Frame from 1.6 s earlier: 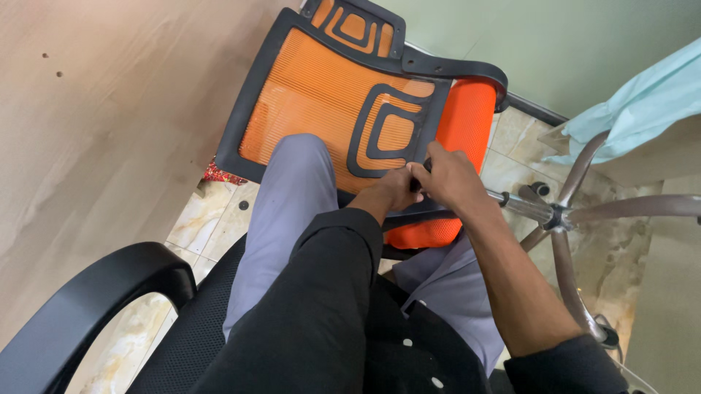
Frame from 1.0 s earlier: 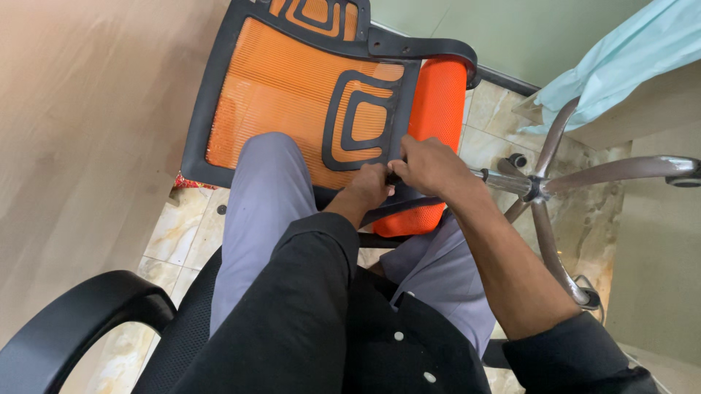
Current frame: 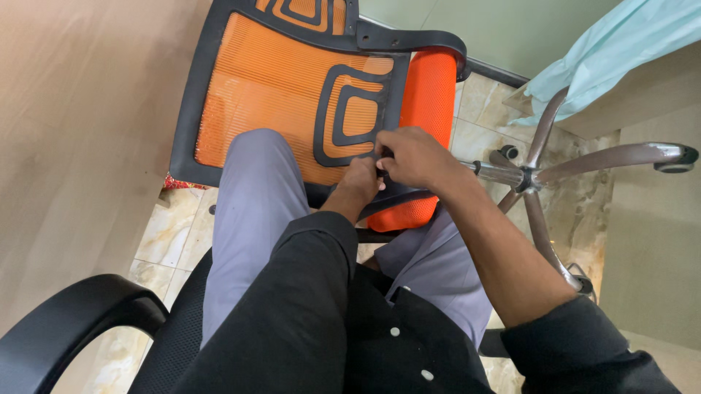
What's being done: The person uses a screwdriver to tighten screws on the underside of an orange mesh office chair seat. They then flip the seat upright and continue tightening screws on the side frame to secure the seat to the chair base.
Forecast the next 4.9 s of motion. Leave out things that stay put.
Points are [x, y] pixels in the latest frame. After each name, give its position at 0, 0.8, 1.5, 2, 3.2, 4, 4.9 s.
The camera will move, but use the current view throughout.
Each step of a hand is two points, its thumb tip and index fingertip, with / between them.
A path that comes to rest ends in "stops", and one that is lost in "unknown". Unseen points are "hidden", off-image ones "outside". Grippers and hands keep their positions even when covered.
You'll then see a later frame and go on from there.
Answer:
black-handled screwdriver: [383, 164] [387, 166] [391, 166] [390, 160] [388, 165] [389, 160] [400, 162]
left hand: [380, 179]/[377, 174] [378, 178]/[375, 181] [381, 189]/[376, 177] [392, 177]/[387, 167] [399, 185]/[393, 171] [399, 179]/[394, 161] [402, 176]/[400, 162]
right hand: [376, 163]/[381, 150] [378, 157]/[406, 167] [396, 170]/[394, 159] [381, 155]/[396, 145] [383, 154]/[400, 150] [384, 152]/[397, 144] [389, 154]/[415, 148]

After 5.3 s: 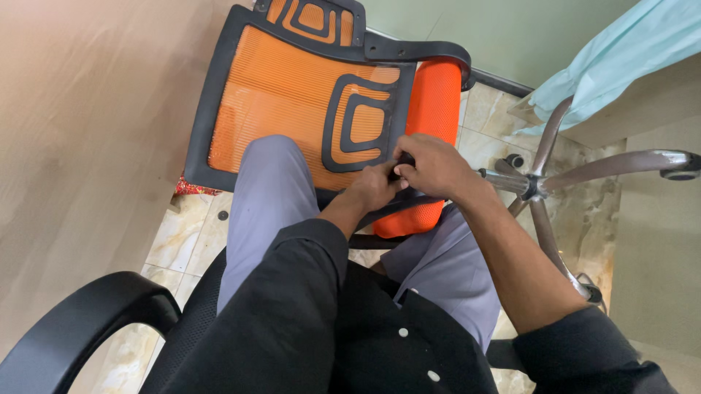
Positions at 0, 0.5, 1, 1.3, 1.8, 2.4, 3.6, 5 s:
left hand: [407, 182]/[400, 171] [406, 187]/[400, 176] [401, 186]/[397, 175] [399, 188]/[394, 171] [402, 195]/[398, 176] [403, 193]/[398, 174] [404, 188]/[402, 174] [409, 187]/[415, 167]
right hand: [396, 170]/[400, 155] [397, 174]/[404, 165] [393, 170]/[397, 158] [390, 167]/[411, 156] [396, 178]/[413, 172] [400, 172]/[411, 170] [396, 177]/[403, 165] [407, 177]/[409, 166]

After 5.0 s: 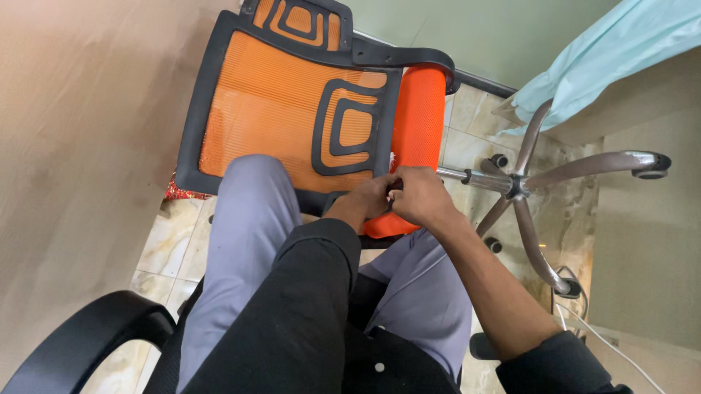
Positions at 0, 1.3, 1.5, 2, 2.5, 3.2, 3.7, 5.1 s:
left hand: [395, 199]/[402, 180] [389, 196]/[390, 186] [387, 196]/[388, 185] [401, 198]/[395, 186] [401, 198]/[398, 179] [393, 200]/[389, 181] stops
right hand: [392, 194]/[395, 183] [384, 174]/[404, 162] [390, 170]/[412, 174] [391, 181]/[407, 176] [395, 186]/[399, 170] [390, 178]/[403, 174] [394, 188]/[412, 179] [389, 190]/[383, 179]

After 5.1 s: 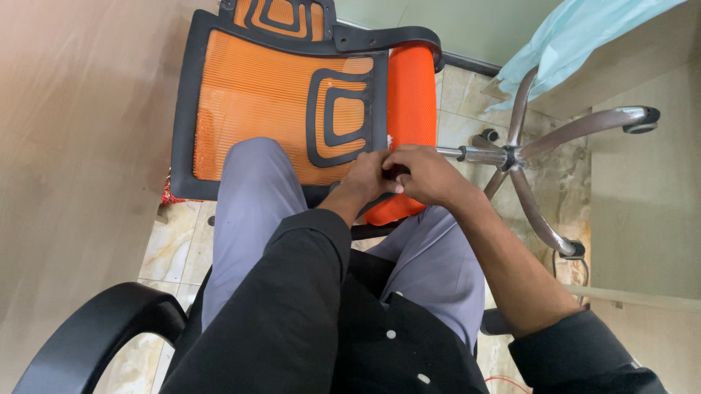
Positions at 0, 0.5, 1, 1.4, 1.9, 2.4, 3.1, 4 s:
left hand: [396, 188]/[392, 166] [401, 186]/[396, 170] [400, 185]/[395, 168] [399, 181]/[392, 166] [395, 183]/[392, 170] [395, 180]/[392, 162] [401, 175]/[399, 157] [399, 181]/[397, 170]
right hand: [397, 175]/[389, 165] [397, 180]/[396, 165] [398, 178]/[396, 166] [396, 162]/[408, 153] [394, 167]/[420, 158] [396, 162]/[416, 150] [395, 159]/[403, 151] [401, 178]/[395, 165]

